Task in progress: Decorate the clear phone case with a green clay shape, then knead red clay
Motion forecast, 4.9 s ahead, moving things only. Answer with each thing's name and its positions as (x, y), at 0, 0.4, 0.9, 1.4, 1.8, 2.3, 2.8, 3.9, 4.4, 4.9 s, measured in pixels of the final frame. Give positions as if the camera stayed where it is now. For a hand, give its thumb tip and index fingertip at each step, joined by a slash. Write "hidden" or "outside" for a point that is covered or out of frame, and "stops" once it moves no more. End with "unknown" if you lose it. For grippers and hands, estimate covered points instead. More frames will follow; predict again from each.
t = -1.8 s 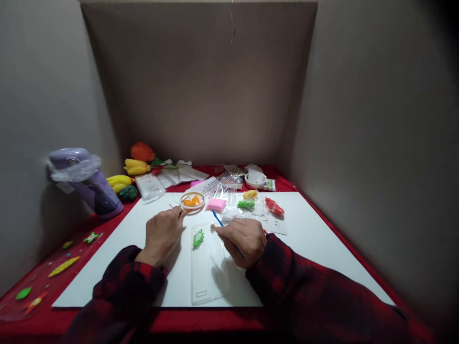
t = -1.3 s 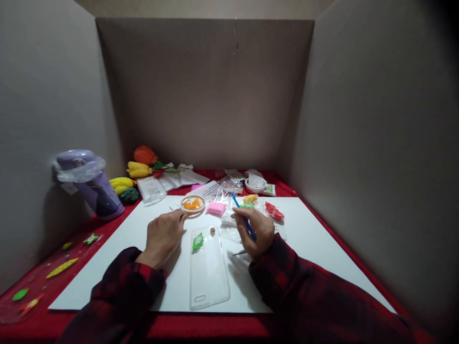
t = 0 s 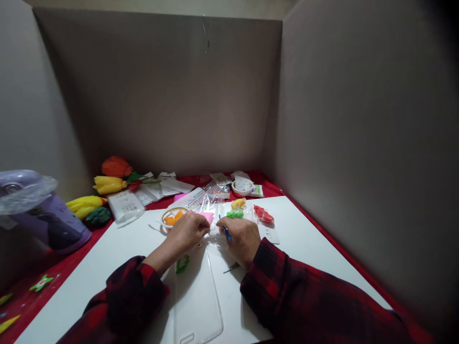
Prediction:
blue sculpting tool: (226, 232) (226, 232) (226, 232) (226, 233) (226, 232) (225, 234) (218, 231) (221, 246) (225, 242) (226, 236)
left hand: (204, 228)/(208, 236) (202, 229)/(206, 239) (203, 229)/(207, 235) (206, 224)/(208, 228) (194, 225)/(196, 221) (192, 225)/(192, 223) (193, 226)/(194, 221) (207, 228)/(204, 239) (208, 230)/(204, 241) (196, 222)/(192, 239)
right hand: (224, 229)/(219, 228) (222, 229)/(219, 229) (222, 230)/(219, 229) (221, 230)/(218, 229) (222, 229)/(217, 229) (220, 230)/(214, 233) (207, 225)/(201, 226) (210, 237)/(209, 245) (216, 233)/(213, 238) (219, 227)/(219, 231)

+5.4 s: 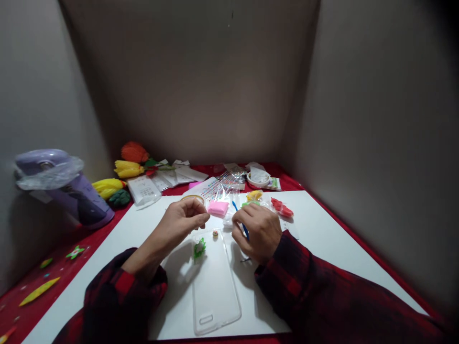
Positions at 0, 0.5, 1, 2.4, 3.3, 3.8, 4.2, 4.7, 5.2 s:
blue sculpting tool: (243, 225) (242, 222) (243, 223) (236, 241) (228, 256) (224, 262) stops
left hand: (210, 217)/(205, 218) (199, 221)/(193, 235) (195, 236)/(196, 241) (194, 234)/(194, 236) (192, 243)/(196, 244) (192, 248)/(196, 252) (195, 249)/(198, 254) (199, 249)/(198, 253) (192, 241)/(194, 246)
right hand: (235, 223)/(237, 225) (236, 217)/(236, 224) (233, 220)/(234, 225) (225, 239)/(222, 242) (220, 260)/(218, 263) (217, 270)/(219, 272) stops

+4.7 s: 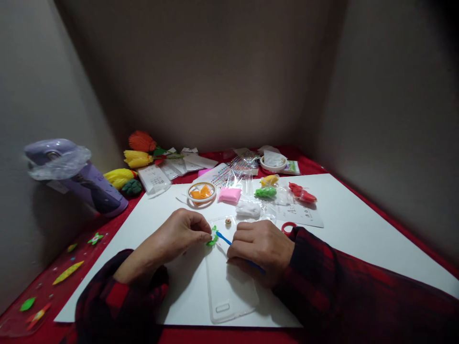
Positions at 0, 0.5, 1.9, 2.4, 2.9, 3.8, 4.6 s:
blue sculpting tool: (239, 250) (238, 252) (228, 253) (236, 250) (234, 256) (235, 256) (235, 251)
left hand: (211, 237)/(210, 241) (203, 229)/(205, 233) (200, 221)/(203, 227) (200, 220)/(201, 228) (200, 219)/(202, 227) (210, 221)/(208, 214) (208, 223)/(212, 213)
right hand: (230, 258)/(234, 261) (229, 259)/(232, 263) (222, 266)/(227, 267) (226, 254)/(221, 254) (225, 264)/(220, 267) (226, 265)/(223, 268) (226, 259)/(221, 260)

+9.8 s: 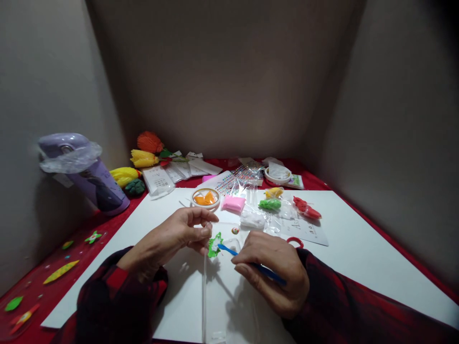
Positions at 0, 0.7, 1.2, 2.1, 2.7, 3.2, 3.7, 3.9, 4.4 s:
clear phone case with green clay decoration: (229, 283) (226, 283) (226, 271) (226, 271) (226, 271) (226, 271) (226, 271) (216, 267) (211, 263)
blue sculpting tool: (252, 264) (257, 258) (280, 214) (273, 211) (271, 212) (273, 207) (267, 217) (264, 221) (256, 230)
left hand: (216, 231)/(217, 222) (212, 233)/(213, 223) (211, 233)/(211, 232) (212, 226)/(211, 229) (210, 228)/(211, 228) (206, 226)/(206, 224) (203, 223)/(202, 222) (203, 222)/(202, 221) (196, 223)/(200, 215)
right hand: (242, 268)/(234, 268) (246, 257)/(238, 262) (271, 215)/(260, 214) (269, 213)/(263, 216) (266, 218)/(262, 221) (267, 212)/(261, 212) (265, 223)/(259, 226) (263, 227)/(256, 228) (251, 235)/(246, 239)

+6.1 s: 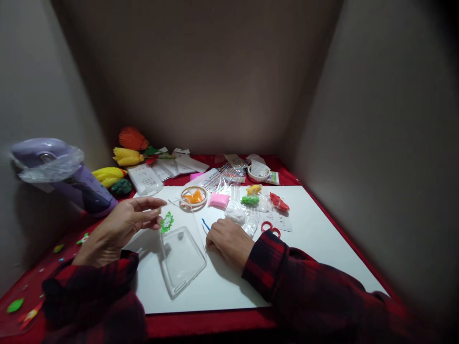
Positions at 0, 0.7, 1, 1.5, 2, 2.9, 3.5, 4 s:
clear phone case with green clay decoration: (183, 248) (207, 260) stops
blue sculpting tool: (207, 227) (258, 199) (263, 193) (254, 207) (242, 199) stops
plastic bag of white clay: (237, 217) (237, 217) (237, 217) (237, 216) (235, 218) (234, 215) (235, 213) (234, 207)
left hand: (168, 215)/(166, 206) (194, 222)/(195, 217) (196, 220)/(196, 219) (196, 218)/(195, 222) (207, 205)/(208, 210) (221, 210)/(222, 215) (202, 194)/(200, 206) (204, 207)/(198, 224)
right hand: (209, 242)/(210, 245) (248, 208)/(249, 210) (258, 202)/(253, 204) (246, 214)/(247, 215) (242, 212)/(239, 216) (241, 216)/(239, 219) (242, 212)/(240, 217) (235, 216)/(231, 217)

